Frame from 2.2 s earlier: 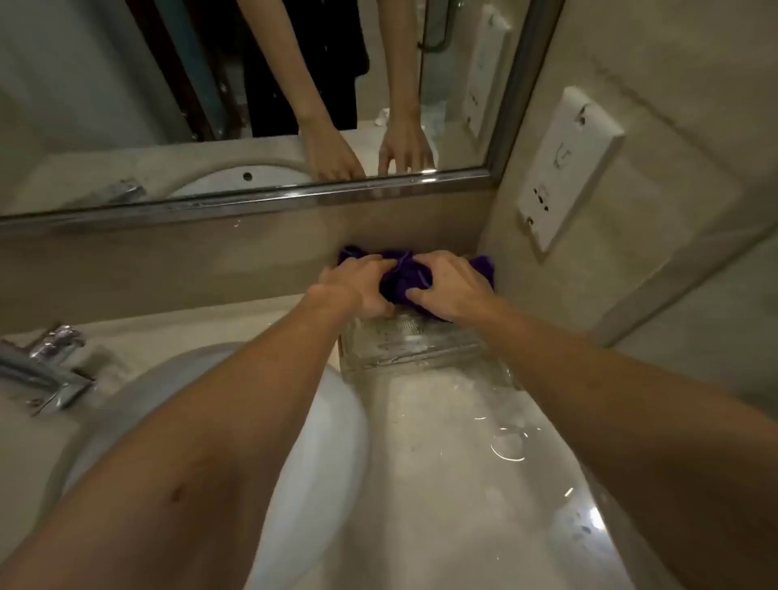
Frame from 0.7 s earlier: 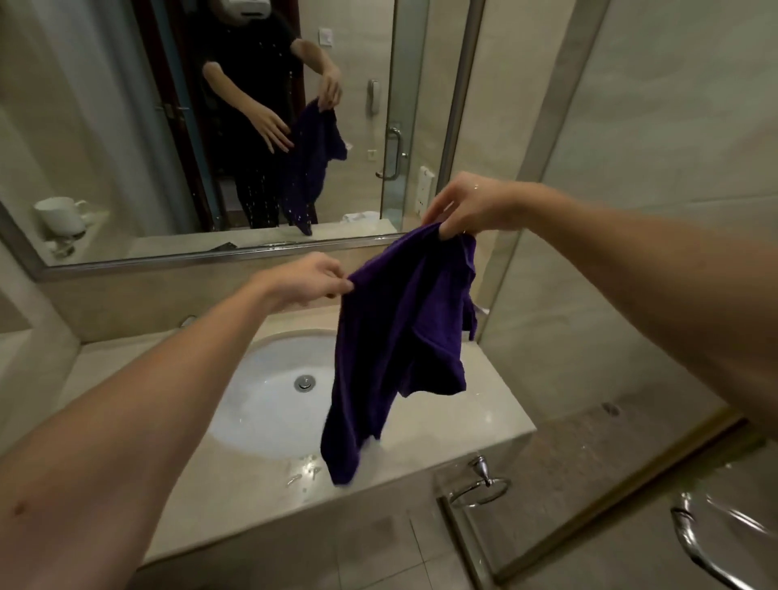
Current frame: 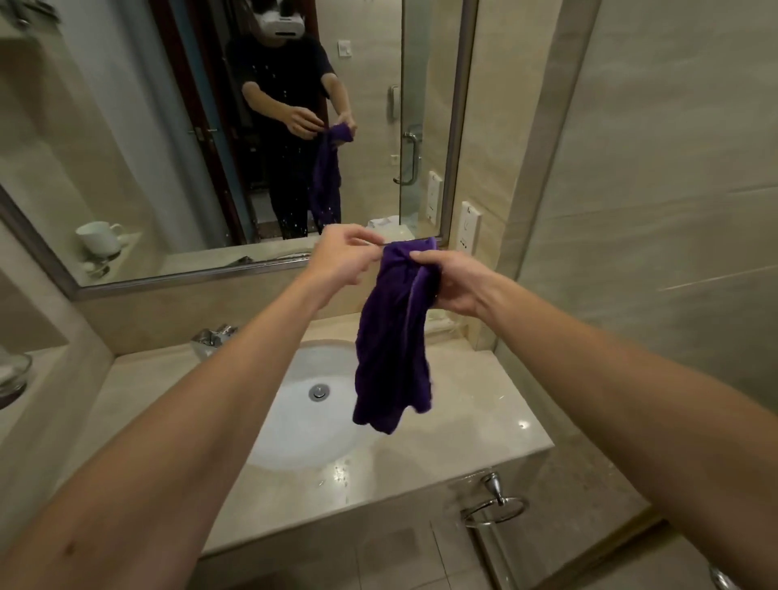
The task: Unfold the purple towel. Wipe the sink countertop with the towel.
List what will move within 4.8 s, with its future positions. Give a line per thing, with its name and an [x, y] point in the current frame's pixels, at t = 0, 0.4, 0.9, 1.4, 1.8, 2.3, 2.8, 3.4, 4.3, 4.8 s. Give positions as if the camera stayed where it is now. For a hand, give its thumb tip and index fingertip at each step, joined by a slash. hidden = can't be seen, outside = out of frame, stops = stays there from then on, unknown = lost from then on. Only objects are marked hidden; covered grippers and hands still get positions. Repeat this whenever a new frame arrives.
purple towel: [394, 331] [417, 293] [400, 301] [424, 305] [423, 313] [498, 339] [497, 400] [446, 408] [475, 402] [443, 380]
left hand: [387, 258]/[387, 245] [410, 317]/[395, 303] [409, 266]/[391, 256] [417, 276]/[416, 254] [427, 270]/[429, 254] [434, 332]/[422, 309] [406, 399]/[408, 385] [354, 413]/[356, 400] [386, 404]/[385, 394] [362, 407]/[361, 397]
right hand: [405, 262]/[398, 267] [430, 212]/[424, 214] [416, 276]/[405, 280] [417, 272]/[424, 253] [429, 263]/[434, 249] [485, 312]/[485, 290] [483, 394]/[489, 376] [413, 394]/[421, 376] [460, 377]/[464, 358] [425, 358]/[428, 343]

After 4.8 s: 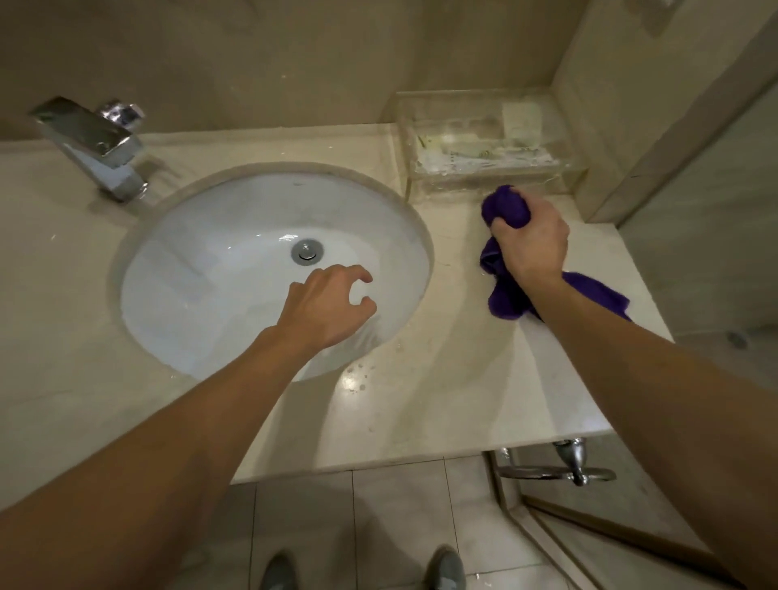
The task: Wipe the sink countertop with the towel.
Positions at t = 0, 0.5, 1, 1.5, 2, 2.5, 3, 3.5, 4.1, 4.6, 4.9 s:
purple towel: [523, 268] [492, 283] [533, 310] [411, 393] [320, 416] [275, 442] [148, 456] [156, 450] [30, 465] [53, 448] outside
left hand: [367, 294]/[369, 274] [341, 308]/[345, 289] [363, 308]/[366, 286] [288, 334]/[298, 306] [215, 371]/[230, 338] [129, 415]/[137, 383] [15, 460]/[28, 425] [104, 459]/[81, 446] [65, 410]/outside [84, 378]/outside [63, 399]/outside
right hand: [499, 221]/[508, 194] [454, 247]/[456, 215] [491, 288]/[496, 245] [364, 356]/[389, 315] [277, 384]/[317, 327] [236, 442]/[260, 372] [112, 432]/[173, 364] [156, 441]/[173, 370] [156, 442]/[91, 387] [172, 405]/[164, 359] [179, 393]/[177, 358]

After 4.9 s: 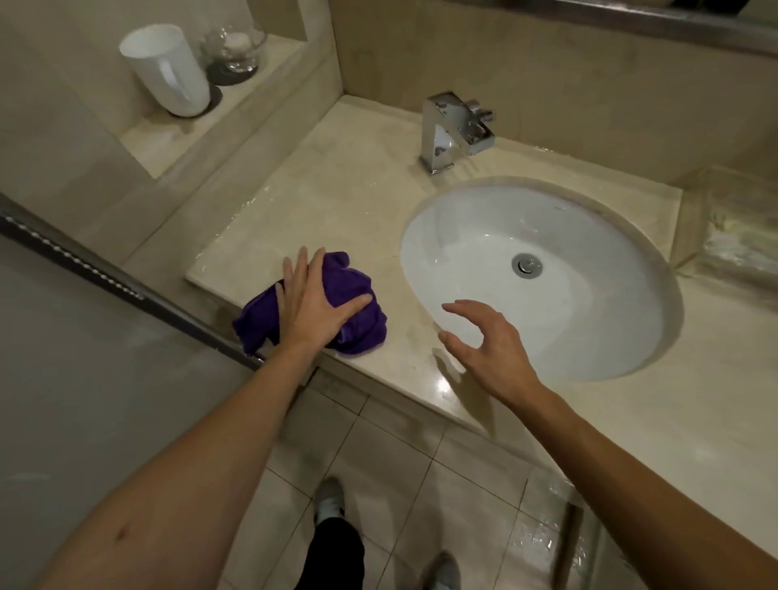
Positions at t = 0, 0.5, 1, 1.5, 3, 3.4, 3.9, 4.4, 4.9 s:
purple towel: [319, 309] [273, 275] [375, 204] [353, 219] [407, 185] [407, 207] [330, 196] [410, 198] [419, 225]
left hand: [366, 293]/[320, 251] [305, 243]/[266, 239] [404, 206]/[401, 192] [382, 214]/[358, 182] [430, 188]/[410, 152] [426, 212]/[422, 181] [353, 190]/[333, 156] [432, 202]/[424, 174] [445, 214]/[441, 187]
right hand: [441, 331]/[444, 305] [421, 316]/[418, 292] [449, 284]/[449, 258] [457, 275]/[457, 252] [467, 237]/[473, 217] [468, 242]/[473, 220] [456, 244]/[461, 223] [460, 240]/[466, 220] [460, 187]/[427, 190]

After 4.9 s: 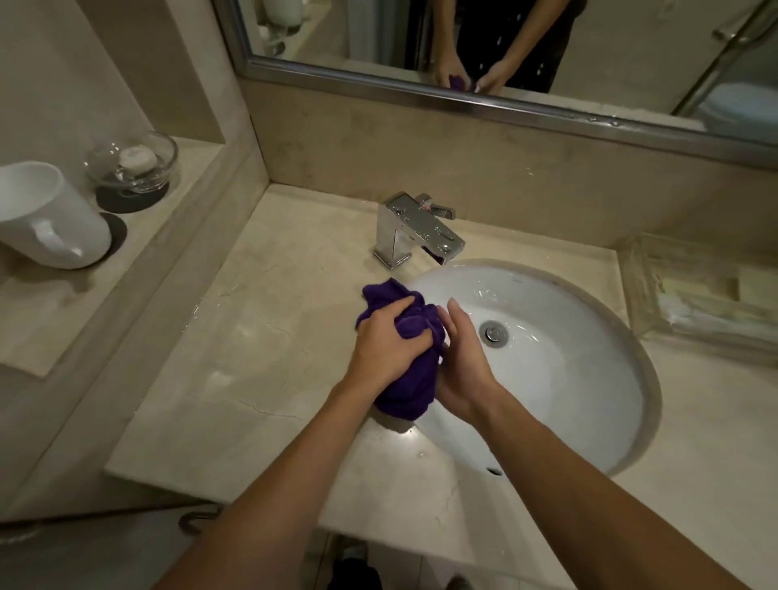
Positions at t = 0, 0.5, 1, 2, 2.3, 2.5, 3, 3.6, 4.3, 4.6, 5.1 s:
purple towel: [405, 347] [541, 340] [584, 264] [514, 255] [465, 256] [469, 258] [489, 254] [447, 279] [355, 294] [336, 264] [328, 234]
left hand: [430, 330]/[414, 294] [472, 310]/[470, 299] [405, 307]/[394, 289] [421, 310]/[405, 287] [420, 313]/[402, 288] [424, 319]/[405, 291] [416, 316]/[400, 289] [379, 324]/[363, 293] [271, 358]/[264, 325] [265, 335]/[258, 305] [253, 333]/[249, 302]
right hand: [443, 304]/[408, 311] [562, 287]/[532, 304] [561, 246]/[572, 241] [483, 242]/[487, 231] [428, 256]/[426, 237] [441, 263]/[437, 251] [459, 248]/[459, 234] [429, 272]/[430, 261] [320, 288]/[323, 271] [300, 245]/[313, 237] [294, 231]/[312, 205]

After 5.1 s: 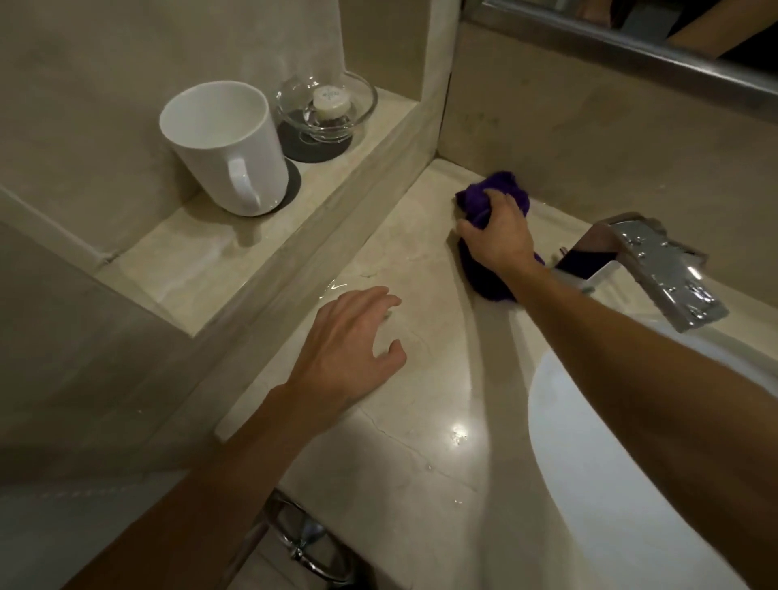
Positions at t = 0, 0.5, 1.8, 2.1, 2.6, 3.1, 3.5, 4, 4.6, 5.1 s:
purple towel: [495, 235] [425, 243] [395, 302] [363, 345] [341, 340] [357, 451] outside outside outside outside
left hand: [397, 337]/[398, 297] [368, 347]/[368, 307] [428, 293]/[393, 284] [406, 335]/[357, 310] [386, 325]/[387, 285] [427, 421]/[399, 374] outside/[647, 557] outside outside outside
right hand: [458, 222]/[485, 194] [405, 257]/[396, 222] [527, 359]/[520, 327] [567, 436]/[556, 392] [588, 430]/[576, 392] [662, 474]/[640, 437] outside outside outside outside

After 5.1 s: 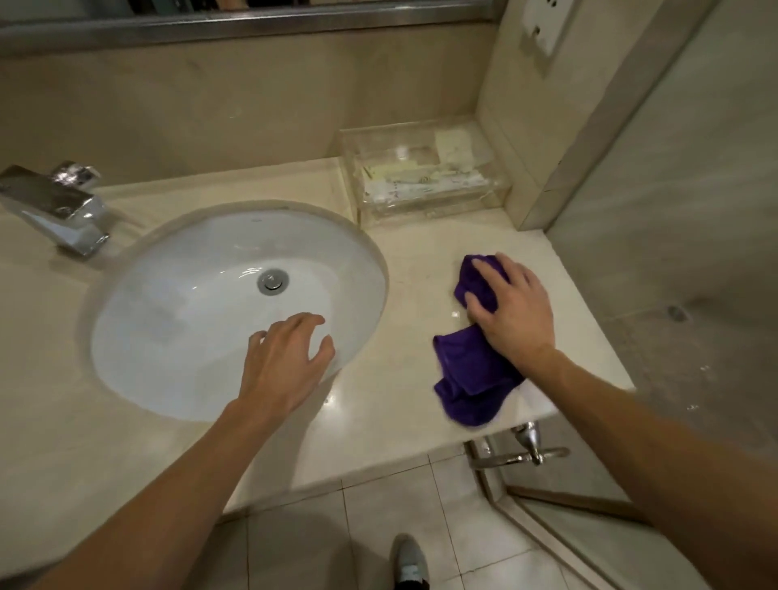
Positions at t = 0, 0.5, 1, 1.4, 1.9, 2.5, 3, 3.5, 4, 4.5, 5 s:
purple towel: [483, 341] [463, 307] [542, 341] [499, 307] [443, 395] [186, 475] [367, 418] [439, 377] [239, 455] [240, 461] [341, 431]
left hand: [322, 338]/[319, 323] [337, 322]/[330, 313] [343, 348]/[341, 333] [304, 346]/[304, 334] [276, 366]/[276, 350] [165, 356]/[172, 339] [211, 366]/[214, 349] [221, 374]/[224, 355] [194, 369]/[198, 351] [205, 377]/[209, 360] [284, 376]/[286, 360]
right hand: [470, 295]/[479, 263] [453, 280]/[455, 251] [549, 303]/[562, 276] [485, 258]/[495, 233] [425, 355]/[433, 320] [148, 440]/[156, 405] [354, 380]/[357, 343] [433, 327]/[452, 300] [216, 445]/[218, 404] [210, 438]/[215, 398] [321, 403]/[318, 360]

